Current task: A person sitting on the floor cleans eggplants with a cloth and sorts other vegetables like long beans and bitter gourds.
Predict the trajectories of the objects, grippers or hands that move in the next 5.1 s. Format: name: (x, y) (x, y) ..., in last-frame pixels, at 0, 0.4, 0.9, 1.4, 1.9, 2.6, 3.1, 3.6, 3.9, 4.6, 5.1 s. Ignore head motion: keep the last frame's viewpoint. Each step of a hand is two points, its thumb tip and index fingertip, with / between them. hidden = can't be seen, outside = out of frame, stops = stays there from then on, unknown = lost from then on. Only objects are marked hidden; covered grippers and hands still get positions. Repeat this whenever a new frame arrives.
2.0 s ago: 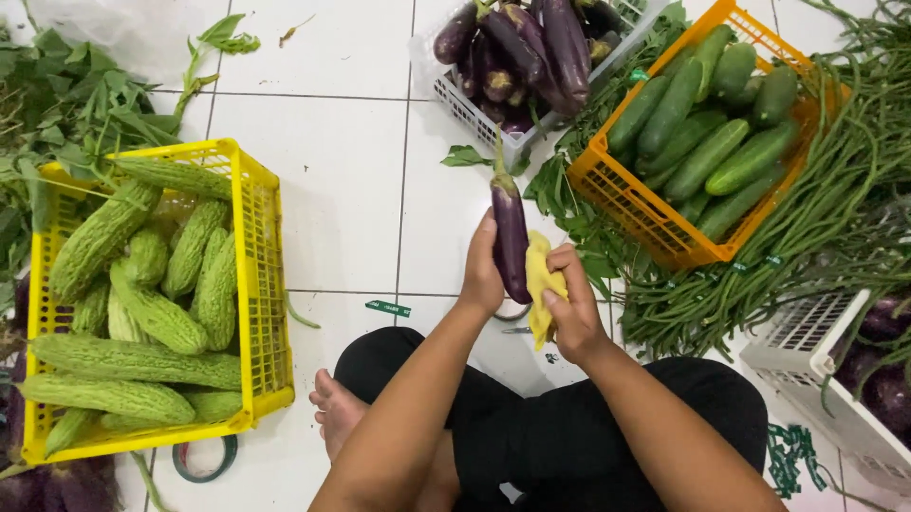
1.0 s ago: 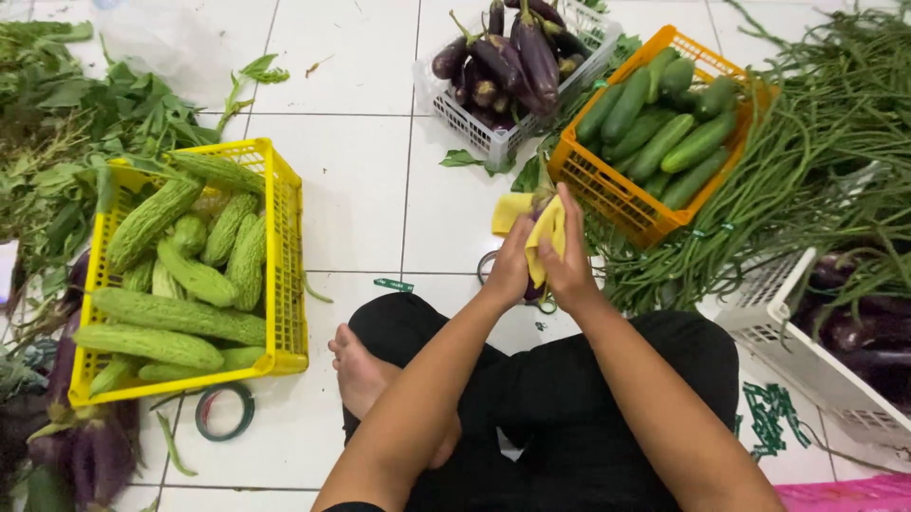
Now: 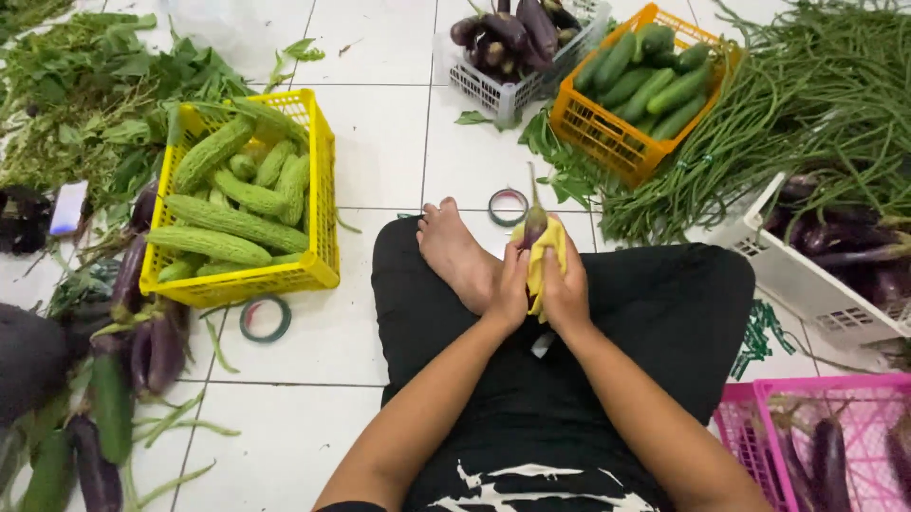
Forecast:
purple eggplant: (534, 245) (547, 256) (501, 231) (523, 241) (527, 252) (508, 224) (528, 237) (535, 256) (510, 229) (537, 263) (525, 242)
yellow cloth: (548, 260) (557, 252) (530, 248) (546, 273) (547, 239) (521, 243) (553, 270) (555, 247) (522, 246) (552, 276) (529, 290)
left hand: (520, 245)/(534, 243) (547, 260)/(552, 245) (514, 246)/(496, 222) (537, 260)/(526, 235) (516, 248)/(527, 240) (513, 240)/(506, 217) (528, 252)/(529, 244) (523, 251)/(536, 237) (494, 237)/(496, 225) (525, 267)/(539, 243) (521, 251)/(528, 243)
right hand: (545, 247)/(550, 215) (575, 237)/(572, 203) (527, 251)/(535, 210) (561, 231)/(547, 257) (555, 246)/(552, 226) (517, 250)/(524, 211) (561, 220)/(561, 252) (569, 234)/(565, 225) (507, 272)/(513, 259) (556, 241)/(560, 244) (538, 247)/(542, 250)

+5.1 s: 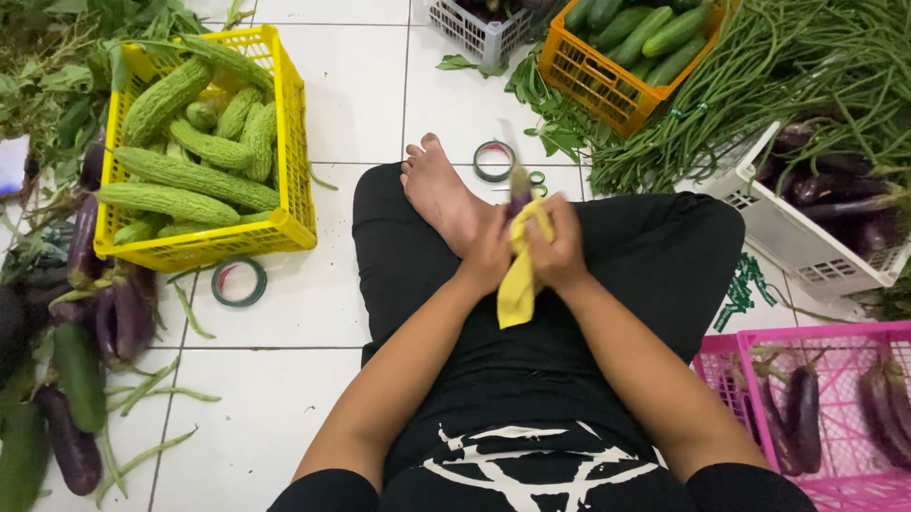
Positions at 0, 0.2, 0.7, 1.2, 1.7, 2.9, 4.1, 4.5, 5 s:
purple eggplant: (517, 213) (532, 227) (534, 221) (535, 232) (504, 211) (481, 213) (499, 213) (520, 234) (487, 220)
yellow cloth: (521, 265) (555, 253) (557, 253) (554, 253) (530, 246) (497, 268) (512, 274) (550, 242) (534, 248)
left hand: (512, 223)/(519, 214) (533, 239)/(534, 225) (529, 235)/(529, 225) (524, 235)/(520, 217) (519, 235)/(508, 207) (472, 228)/(494, 223) (467, 186)/(457, 166) (543, 247)/(523, 216) (512, 218)/(512, 242)
right hand: (530, 218)/(535, 221) (558, 199)/(558, 207) (556, 198)/(553, 200) (554, 199)/(549, 201) (537, 212)/(532, 212) (482, 256)/(501, 251) (514, 235)/(527, 233) (556, 197)/(553, 204) (529, 225)/(534, 221)

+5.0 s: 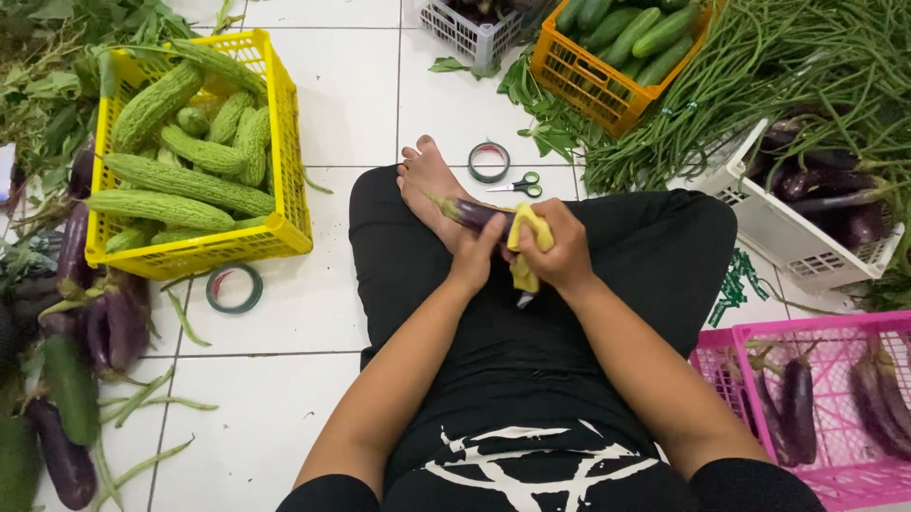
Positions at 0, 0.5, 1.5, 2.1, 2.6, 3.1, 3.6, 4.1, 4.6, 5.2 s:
purple eggplant: (480, 218) (482, 219) (487, 211) (509, 242) (512, 228) (502, 216) (497, 210) (494, 236) (496, 234) (517, 228)
yellow cloth: (527, 245) (525, 246) (527, 262) (523, 235) (530, 219) (526, 223) (529, 222) (521, 256) (538, 232) (528, 247)
left hand: (504, 216)/(505, 240) (505, 224)/(508, 218) (487, 208)/(487, 194) (491, 226)/(505, 208) (503, 231)/(529, 227) (511, 232)/(501, 200) (519, 238)/(492, 202) (519, 245)/(508, 221) (485, 231)/(501, 210) (482, 214)/(490, 196)
right hand: (522, 222)/(526, 218) (522, 229)/(532, 217) (519, 211)/(526, 233) (529, 233)/(524, 198) (522, 232)/(540, 177) (531, 226)/(527, 198) (550, 208)/(536, 209) (540, 219)/(535, 253) (569, 206)/(558, 210) (544, 215)/(547, 210)

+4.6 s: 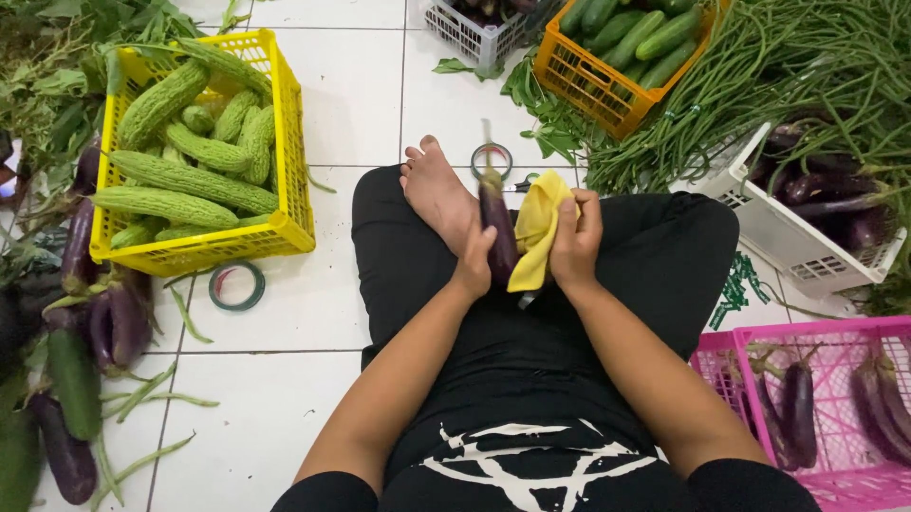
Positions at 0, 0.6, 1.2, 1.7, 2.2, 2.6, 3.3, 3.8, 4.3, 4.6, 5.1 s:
purple eggplant: (497, 230) (517, 224) (516, 218) (484, 203) (508, 239) (515, 245) (534, 243) (487, 240) (497, 231) (490, 251) (480, 237)
yellow cloth: (538, 228) (528, 243) (528, 243) (512, 240) (538, 239) (540, 236) (560, 236) (528, 259) (553, 211) (485, 212) (479, 214)
left hand: (486, 227)/(502, 206) (483, 210)/(491, 192) (508, 229)/(515, 210) (485, 210)/(478, 195) (537, 253)/(517, 236) (542, 256)/(527, 228) (549, 257)/(536, 218) (473, 216)/(490, 204) (496, 211)/(495, 203) (480, 214)/(492, 205) (451, 214)/(465, 203)
right hand: (570, 201)/(559, 206) (544, 211)/(547, 207) (535, 210)/(543, 200) (518, 222)/(525, 206) (552, 208)/(543, 222) (551, 207)/(544, 218) (563, 196)/(560, 213) (541, 222)/(548, 243) (601, 199)/(583, 192) (493, 247)/(503, 195) (492, 245)/(481, 222)

